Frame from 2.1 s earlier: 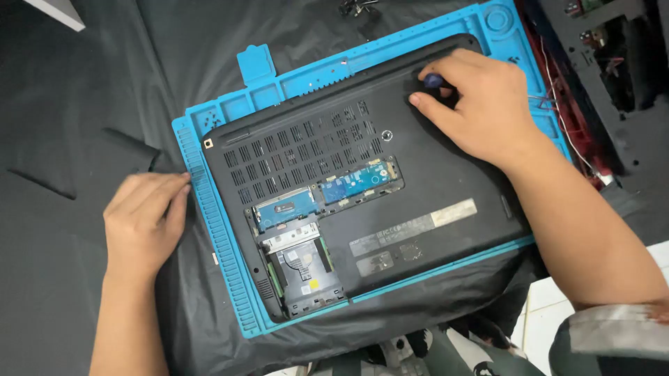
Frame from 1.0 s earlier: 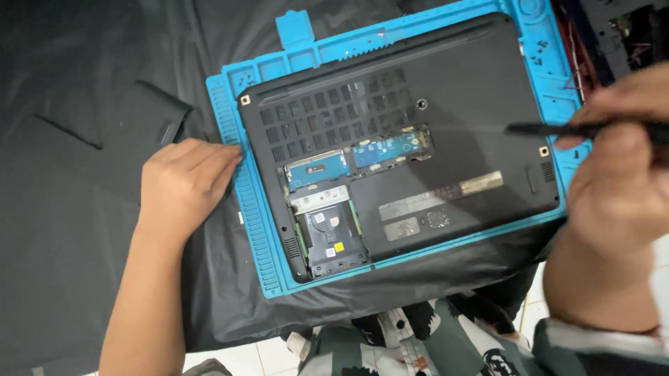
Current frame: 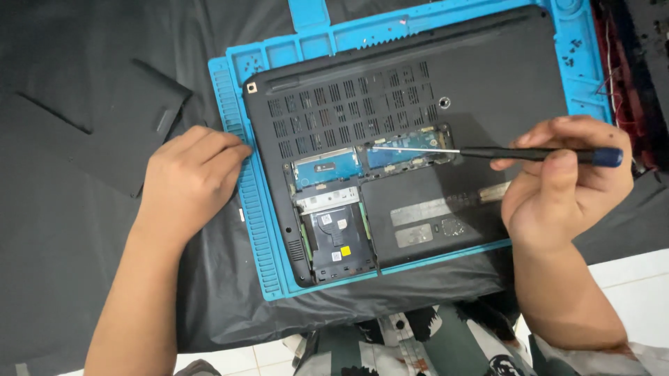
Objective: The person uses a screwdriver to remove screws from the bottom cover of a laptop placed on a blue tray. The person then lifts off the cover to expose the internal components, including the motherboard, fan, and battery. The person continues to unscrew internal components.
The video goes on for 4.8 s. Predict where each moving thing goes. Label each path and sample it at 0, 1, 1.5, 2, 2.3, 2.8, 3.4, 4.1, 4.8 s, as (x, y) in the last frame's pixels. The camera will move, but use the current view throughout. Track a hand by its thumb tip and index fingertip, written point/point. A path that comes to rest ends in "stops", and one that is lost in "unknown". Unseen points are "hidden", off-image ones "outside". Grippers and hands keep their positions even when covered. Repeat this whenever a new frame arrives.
black screwdriver with blue cap: (497, 154) (494, 171) (507, 160) (522, 170) (515, 171) (550, 166) (535, 206) (435, 283) (392, 285)
left hand: (236, 159)/(244, 151) (238, 157)/(241, 151) (247, 160)/(239, 156) (246, 157)/(243, 155) (242, 162)/(248, 154) (245, 164)/(251, 156) (249, 166)/(255, 159) (257, 170)/(254, 165) (264, 186)/(263, 168)
right hand: (562, 153)/(560, 132) (558, 183)/(560, 151) (575, 173)/(575, 148) (611, 177)/(594, 147) (583, 176)/(580, 148) (656, 167)/(623, 133) (619, 248)/(605, 208) (424, 342)/(443, 312) (457, 183)/(448, 166)

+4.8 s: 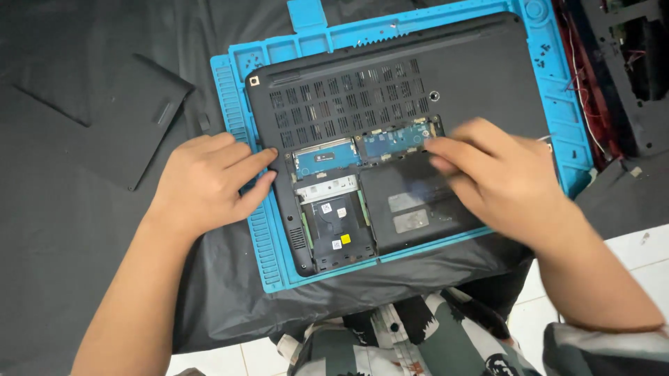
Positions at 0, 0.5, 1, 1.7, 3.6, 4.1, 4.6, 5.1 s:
black screwdriver with blue cap: (392, 265) (368, 271) (405, 240) (409, 231) hidden hidden outside outside
left hand: (268, 174)/(268, 156) (296, 227)/(295, 212) (289, 273)/(305, 216) (311, 261)/(296, 221) (301, 194)/(285, 117) (300, 191)/(284, 118) (297, 190)/(283, 120) (297, 191)/(291, 122)
right hand: (447, 164)/(438, 147) (360, 297)/(346, 262) (388, 267)/(373, 236) (367, 232)/(363, 208) (478, 14)/(497, 10) unknown

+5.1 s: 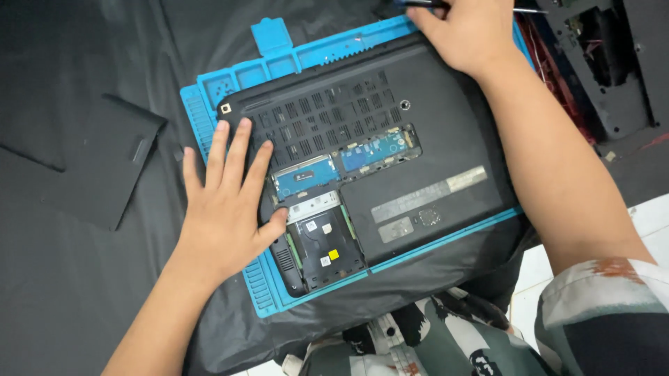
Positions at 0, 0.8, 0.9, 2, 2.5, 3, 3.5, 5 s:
black screwdriver with blue cap: (450, 5) (434, 12) (433, 13) hidden hidden hidden hidden hidden
left hand: (286, 216)/(273, 151) (315, 241)/(318, 182) (316, 242)/(317, 182) (318, 243)/(334, 195) (318, 240)/(333, 194) (324, 254)/(334, 196) (334, 255)/(337, 192) (334, 244)/(332, 188)
right hand: (419, 24)/(428, 11) (409, 24)/(418, 12) (409, 24)/(419, 13) (556, 20)/(554, 22) (544, 118)/(527, 107) (445, 29)/(452, 30) (438, 22)/(446, 23) unknown

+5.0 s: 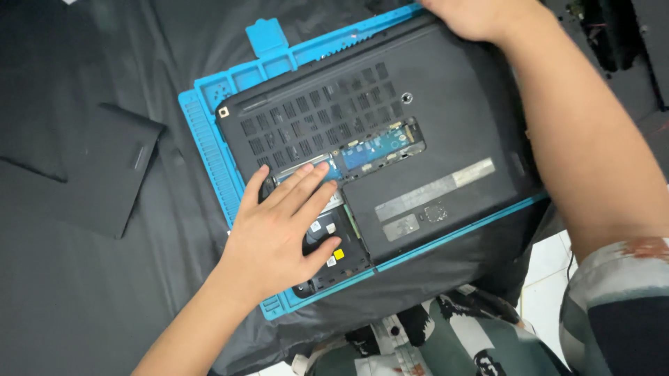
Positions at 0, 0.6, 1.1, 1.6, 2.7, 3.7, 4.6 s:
black screwdriver with blue cap: hidden hidden hidden hidden hidden (634, 79) (356, 306)
black laptop: (384, 144) (373, 147) (380, 150) (388, 161) (399, 154) (382, 161) (382, 161)
left hand: (333, 241)/(328, 185) (327, 235)/(324, 190) (276, 203)/(279, 182) (268, 189)/(257, 164) (282, 187)/(271, 161) (285, 195)/(275, 161) (306, 274)/(328, 256)

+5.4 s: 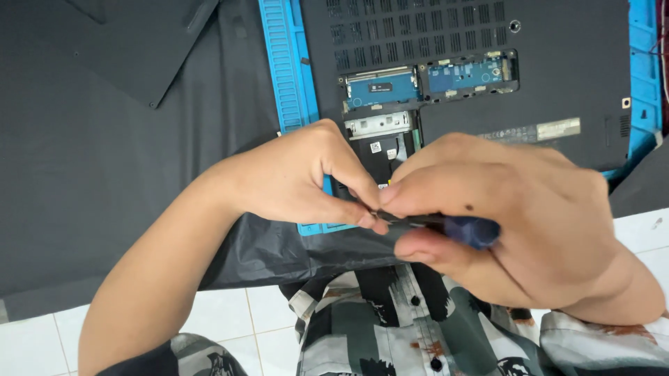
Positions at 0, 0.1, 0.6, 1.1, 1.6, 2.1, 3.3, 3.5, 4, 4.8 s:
black screwdriver with blue cap: (423, 222) (423, 212) (395, 210) (425, 232) (408, 250) (411, 228) (397, 238) (400, 239) (437, 234) (425, 229)
left hand: (367, 222)/(384, 215) (367, 221)/(382, 214) (363, 226)/(370, 213) (375, 236)/(391, 206) (372, 249)/(378, 220) (392, 248)/(381, 209) (377, 255)/(390, 214) (367, 248)/(394, 229) (381, 239)/(399, 222) (396, 247)/(403, 206)
right hand: (389, 242)/(408, 186) (396, 228)/(416, 166) (389, 216)/(415, 194) (424, 272)/(449, 260) (410, 279)/(422, 268) (414, 303)/(419, 230) (396, 292)/(416, 242) (416, 275)/(415, 252) (456, 242)/(435, 186) (419, 239)/(444, 160)

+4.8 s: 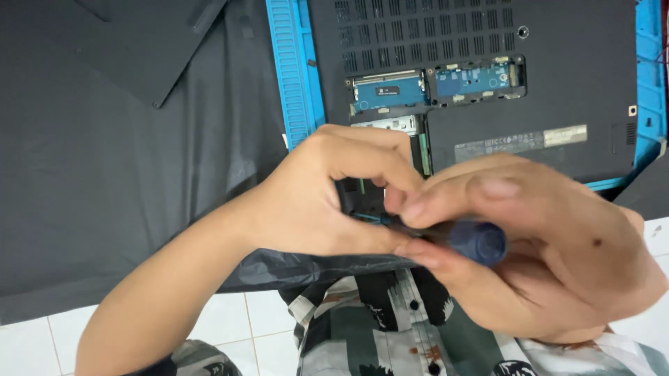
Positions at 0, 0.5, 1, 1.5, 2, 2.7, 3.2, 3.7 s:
black screwdriver with blue cap: (439, 234) (446, 230) (460, 247) (448, 221) (455, 217) (522, 187) hidden hidden
left hand: (406, 251)/(413, 209) (402, 247)/(392, 204) (406, 243)/(406, 211) (404, 239)/(370, 202) (389, 227)/(398, 191) (389, 182)/(397, 146) (395, 181)/(401, 150) (399, 169)/(403, 163)
right hand: (430, 243)/(463, 165) (425, 248)/(453, 164) (420, 263)/(443, 187) (389, 217)/(418, 180) (414, 222)/(431, 168) (471, 194)/(514, 139) unknown

